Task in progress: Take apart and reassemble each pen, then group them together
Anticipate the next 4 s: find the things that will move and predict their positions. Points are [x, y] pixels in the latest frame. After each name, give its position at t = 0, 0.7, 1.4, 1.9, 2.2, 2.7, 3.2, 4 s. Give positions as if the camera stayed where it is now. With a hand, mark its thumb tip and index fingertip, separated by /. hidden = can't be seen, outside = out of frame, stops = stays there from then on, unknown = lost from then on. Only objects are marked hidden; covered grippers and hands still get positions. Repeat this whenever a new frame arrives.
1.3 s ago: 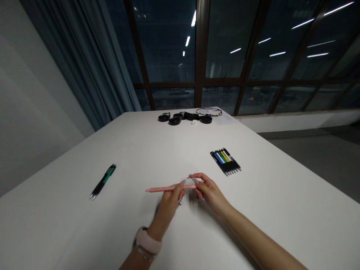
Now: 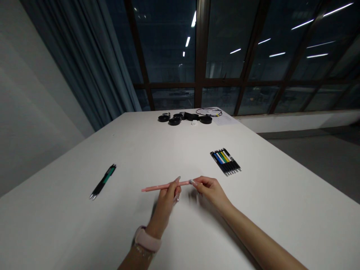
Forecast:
pink pen barrel: [165, 186] [157, 182] [166, 182] [168, 187] [171, 189] [177, 187] [178, 188] [179, 190]
thin ink refill: hidden [189, 176] [194, 173] [190, 178] [189, 179] [187, 184] stops
left hand: [180, 177]/[174, 196] [169, 172]/[174, 172] [178, 177]/[173, 190] [176, 180]/[169, 173] [174, 185]/[174, 177] [178, 189]/[182, 180] [177, 190]/[182, 179] [171, 183]/[175, 179]
right hand: [192, 182]/[190, 186] [201, 173]/[200, 177] [204, 178]/[201, 179] [201, 180]/[198, 183] [203, 181]/[199, 182] [194, 190]/[191, 191] [194, 186]/[191, 190] [198, 184]/[194, 174]

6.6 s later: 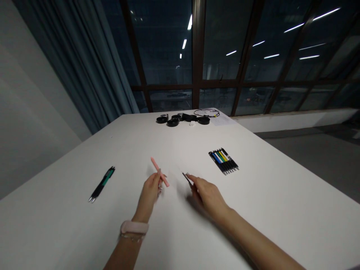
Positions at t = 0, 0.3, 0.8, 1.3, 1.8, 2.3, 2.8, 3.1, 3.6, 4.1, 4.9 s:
pink pen barrel: [160, 172] [150, 171] [151, 171] [161, 172] [172, 181] [175, 183] [172, 181] [173, 181] [170, 180] stops
thin ink refill: [185, 176] [179, 180] [178, 180] [178, 180] hidden hidden hidden hidden hidden hidden hidden
small pink pen tip cap: hidden hidden hidden hidden [190, 191] [190, 191] [190, 191] [190, 191] [190, 191] [192, 184] [195, 175]
left hand: [162, 170]/[165, 179] [158, 170]/[159, 175] [159, 170]/[160, 173] [167, 172]/[169, 176] [178, 177]/[180, 185] [179, 178]/[178, 190] [177, 176]/[176, 188] [177, 176]/[176, 188] [175, 176]/[173, 186] stops
right hand: [194, 189]/[186, 178] [194, 190]/[185, 182] [193, 189]/[185, 182] [192, 187]/[184, 183] [191, 176]/[192, 176] [194, 172]/[189, 178] [194, 174]/[194, 170] [192, 175]/[192, 171] [197, 173]/[193, 172] [194, 186]/[188, 182] [194, 174]/[195, 175]

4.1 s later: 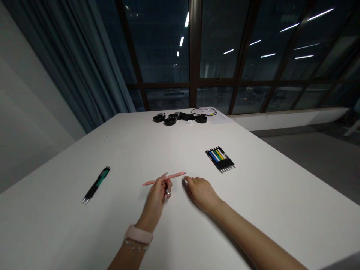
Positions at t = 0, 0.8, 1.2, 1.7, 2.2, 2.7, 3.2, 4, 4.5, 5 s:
pink pen barrel: [164, 178] [165, 180] [165, 181] [167, 180] [169, 181] stops
small pink pen tip cap: [190, 184] [193, 174] [191, 175] [189, 175] [191, 176] stops
left hand: [169, 174]/[167, 185] [169, 175]/[168, 187] [170, 176]/[169, 188] [172, 175]/[172, 187] [173, 174]/[175, 188] stops
right hand: [191, 186]/[186, 181] [192, 173]/[193, 174] [192, 173]/[191, 175] [190, 175]/[189, 174] [189, 173]/[191, 178] [191, 171]/[194, 184] [192, 170]/[195, 188] [191, 172]/[193, 179] [192, 171]/[196, 187] [193, 172]/[194, 187]

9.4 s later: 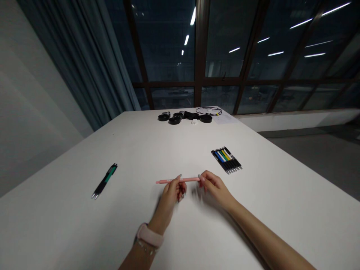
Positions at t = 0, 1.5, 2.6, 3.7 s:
pink pen barrel: [178, 180] [181, 182] [191, 168] [236, 158]
right hand: [200, 177]/[201, 184] [201, 175]/[205, 189] [204, 174]/[202, 173] [243, 162]/[243, 163]

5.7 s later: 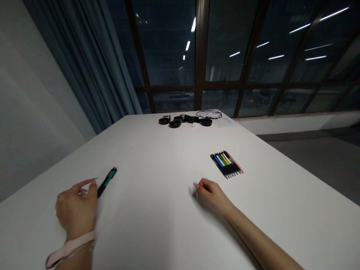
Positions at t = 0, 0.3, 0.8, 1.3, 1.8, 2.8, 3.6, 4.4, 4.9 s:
green and black pen: [106, 183] [108, 182] [111, 182] [132, 177] [183, 181] [185, 185] [181, 175] [178, 182] [176, 181]
left hand: [94, 184]/[93, 182] [103, 185]/[95, 187] [113, 189]/[102, 192] [132, 180]/[126, 184] [181, 186]/[176, 191] [186, 184]/[179, 195] [186, 178]/[190, 185] [187, 182]/[187, 185] [185, 181]/[183, 185]
right hand: [195, 184]/[200, 193] [196, 183]/[201, 192] [197, 183]/[202, 192] [197, 183]/[202, 192] [197, 183]/[201, 191] [199, 179]/[204, 189] [190, 184]/[190, 199] [194, 179]/[195, 196] [192, 185]/[191, 190]

